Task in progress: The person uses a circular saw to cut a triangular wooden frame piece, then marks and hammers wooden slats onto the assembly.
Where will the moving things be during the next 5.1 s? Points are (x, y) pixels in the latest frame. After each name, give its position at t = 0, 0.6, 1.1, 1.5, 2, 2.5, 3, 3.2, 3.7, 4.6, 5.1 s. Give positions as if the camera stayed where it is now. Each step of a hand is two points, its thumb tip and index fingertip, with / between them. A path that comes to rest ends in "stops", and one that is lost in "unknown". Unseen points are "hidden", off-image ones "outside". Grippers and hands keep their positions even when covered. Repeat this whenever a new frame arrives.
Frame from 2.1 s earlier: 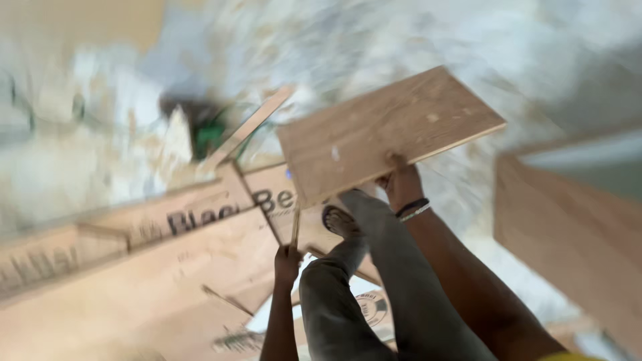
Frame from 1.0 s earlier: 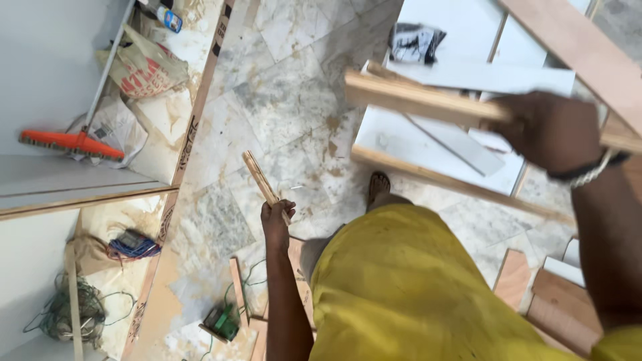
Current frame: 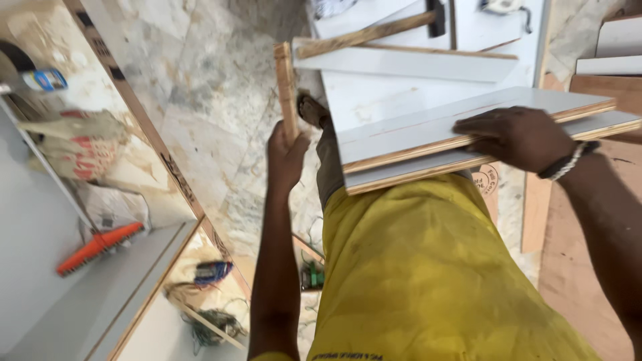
rectangular plywood panel with white laminate face: (466, 128) (607, 102) (622, 101) (543, 113) (544, 112) (539, 117) (525, 128) (534, 128) (567, 128) (398, 194) (426, 174)
short narrow plywood strip: (287, 92) (591, 74) outside outside outside outside (503, 32) (514, 41) (624, 21) (360, 165) (337, 160)
left hand: (306, 135)/(302, 130) (571, 122)/(552, 110) (609, 128)/(558, 74) (578, 128)/(525, 106) (589, 121)/(537, 100) (591, 119)/(537, 99) (591, 121)/(533, 101) (597, 121)/(536, 98) (567, 139)/(509, 108) (338, 161)/(322, 133) (336, 158)/(338, 142)
right hand: (470, 151)/(456, 128) outside outside outside outside outside (557, 16)/(547, 14) (572, 29)/(563, 14) outside (393, 168)/(382, 165) (350, 176)/(335, 174)

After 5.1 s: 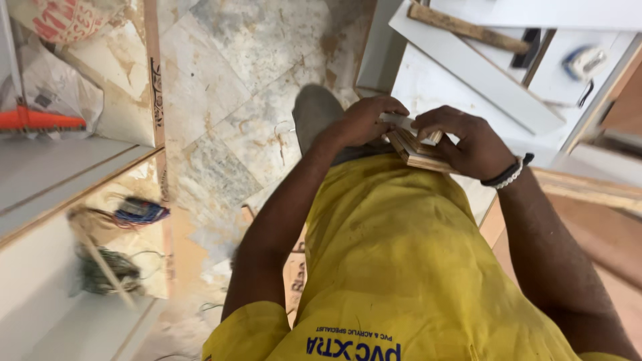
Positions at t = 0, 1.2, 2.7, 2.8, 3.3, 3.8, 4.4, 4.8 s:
rectangular plywood panel with white laminate face: (517, 165) (507, 159) (486, 135) (485, 135) (482, 136) (486, 137) (476, 139) (486, 143)
short narrow plywood strip: (409, 126) (412, 140) (407, 127) (407, 126) (406, 126) (386, 133) (404, 126) (404, 128)
left hand: (394, 128)/(403, 114) (394, 129)/(410, 122) (388, 109)/(411, 106) (390, 109)/(410, 108) (384, 113)/(405, 107) (382, 111)/(405, 109) (386, 106)/(404, 106) (382, 116)/(401, 108)
right hand: (433, 142)/(423, 131) (406, 149)/(433, 141) (413, 136)/(430, 132) (414, 137)/(430, 132) (417, 136)/(431, 132) (408, 136)/(443, 123) (409, 132)/(436, 135) (410, 135)/(439, 134)

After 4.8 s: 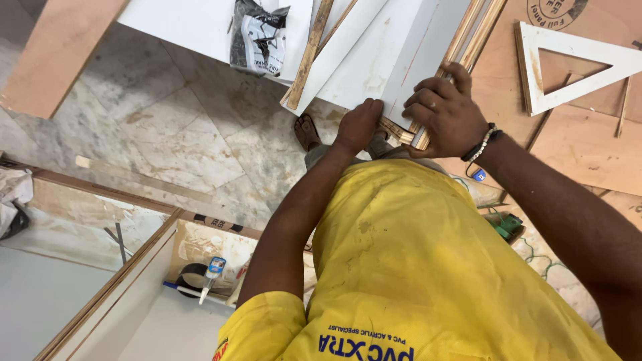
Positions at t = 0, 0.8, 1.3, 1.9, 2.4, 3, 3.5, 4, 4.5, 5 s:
rectangular plywood panel with white laminate face: (436, 52) (433, 58) (436, 44) (439, 28) (440, 14) outside outside (444, 12) outside outside
short narrow plywood strip: (396, 130) (399, 128) (399, 128) (400, 128) (400, 130) (384, 42) (379, 44) stops
left hand: (382, 126)/(379, 108) (380, 122)/(379, 112) (378, 122)/(376, 102) (384, 138)/(379, 108) (374, 131)/(374, 118) (377, 70)/(363, 66) (359, 108)/(362, 100) (367, 142)/(370, 119) (492, 37)/(427, 6) outside
right hand: (402, 143)/(410, 115) (400, 138)/(410, 114) (395, 144)/(407, 115) (398, 138)/(409, 112) (401, 142)/(407, 105) (463, 2)/outside outside outside outside outside

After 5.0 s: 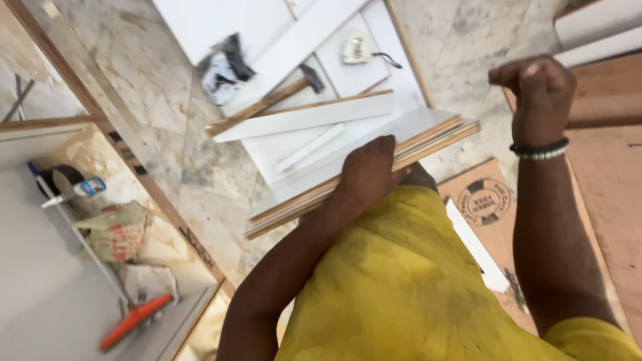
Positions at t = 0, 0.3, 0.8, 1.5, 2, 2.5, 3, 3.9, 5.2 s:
rectangular plywood panel with white laminate face: (346, 165) (351, 163) (350, 165) (345, 165) (343, 167) (344, 168) (349, 175) (345, 174) (434, 190)
long plywood plank: outside outside outside outside outside outside outside outside (420, 64)
left hand: (409, 173)/(390, 145) (442, 156)/(428, 115) (440, 162)/(425, 118) (436, 155)/(424, 115) (427, 143)/(423, 116) (442, 159)/(428, 122) (471, 153)/(440, 120) (480, 93)/(439, 106) (518, 83)/(472, 94)
right hand: (534, 63)/(511, 74) (511, 26)/(460, 47) (489, 20)/(466, 61) (439, 31)/(438, 75) (413, 45)/(426, 84) (449, 22)/(454, 61) outside outside (462, 64)/(418, 61)

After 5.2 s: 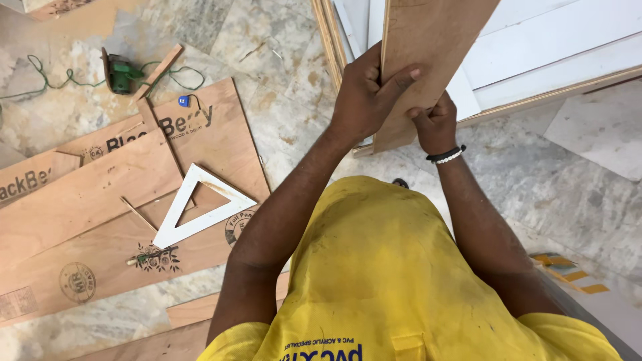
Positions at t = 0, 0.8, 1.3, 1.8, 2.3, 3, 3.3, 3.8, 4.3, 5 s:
rectangular plywood panel with white laminate face: (336, 45) (336, 45) (336, 45) (336, 45) (336, 45) (347, 66) (350, 67) (352, 77) (352, 68) (342, 38)
long plywood plank: (431, 45) (491, 51) (485, 50) (501, 61) (479, 65) (507, 69) (503, 76) (512, 87) (505, 131) (486, 135)
left hand: (416, 71)/(412, 53) (418, 104)/(416, 86) (408, 111)/(407, 89) (407, 123)/(409, 104) (392, 125)/(390, 112) (335, 130)/(363, 90) (347, 116)/(361, 101) (349, 111)/(360, 104) (366, 106)/(370, 110) (361, 103)/(362, 109)
right hand: (411, 110)/(417, 92) (406, 118)/(407, 108) (402, 118)/(402, 113) (399, 125)/(399, 118) (386, 137)/(392, 118) (385, 141)/(391, 126) (382, 142)/(391, 128) (382, 141)/(393, 128) (391, 133)/(397, 126) (453, 125)/(451, 123)

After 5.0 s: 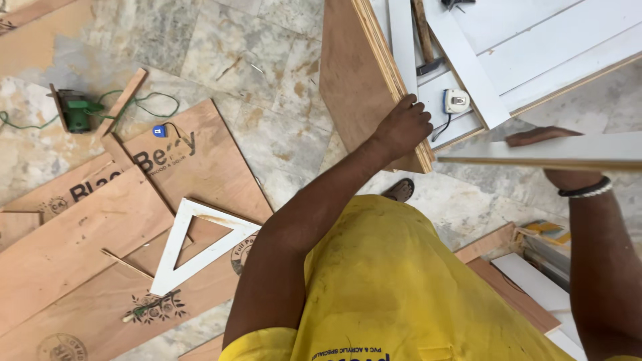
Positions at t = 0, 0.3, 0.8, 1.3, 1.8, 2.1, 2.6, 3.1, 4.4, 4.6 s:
rectangular plywood panel with white laminate face: (391, 65) (391, 70) (390, 74) (391, 76) (385, 51) (380, 52) (385, 57) (381, 68) stops
long plywood plank: (567, 153) (585, 161) (567, 120) (527, 117) (551, 87) (551, 87) hidden hidden hidden hidden
light blue pencil: hidden hidden hidden hidden hidden hidden (480, 156) (423, 166) (426, 162) (447, 168)
left hand: (417, 129)/(417, 134) (415, 130)/(417, 132) (410, 134)/(415, 131) (414, 134)/(419, 127) (395, 156)/(413, 134) (407, 137)/(411, 133) (407, 147)/(408, 148) (387, 160)/(408, 141) stops
right hand: (529, 147)/(519, 142) (590, 157)/(573, 160) (577, 118)/(561, 127) (547, 104)/(545, 123) (575, 105)/(599, 101) (504, 128)/(518, 121) (476, 161)/(472, 156) (420, 163)/(413, 164) (424, 158)/(416, 162) (446, 167)/(434, 170)

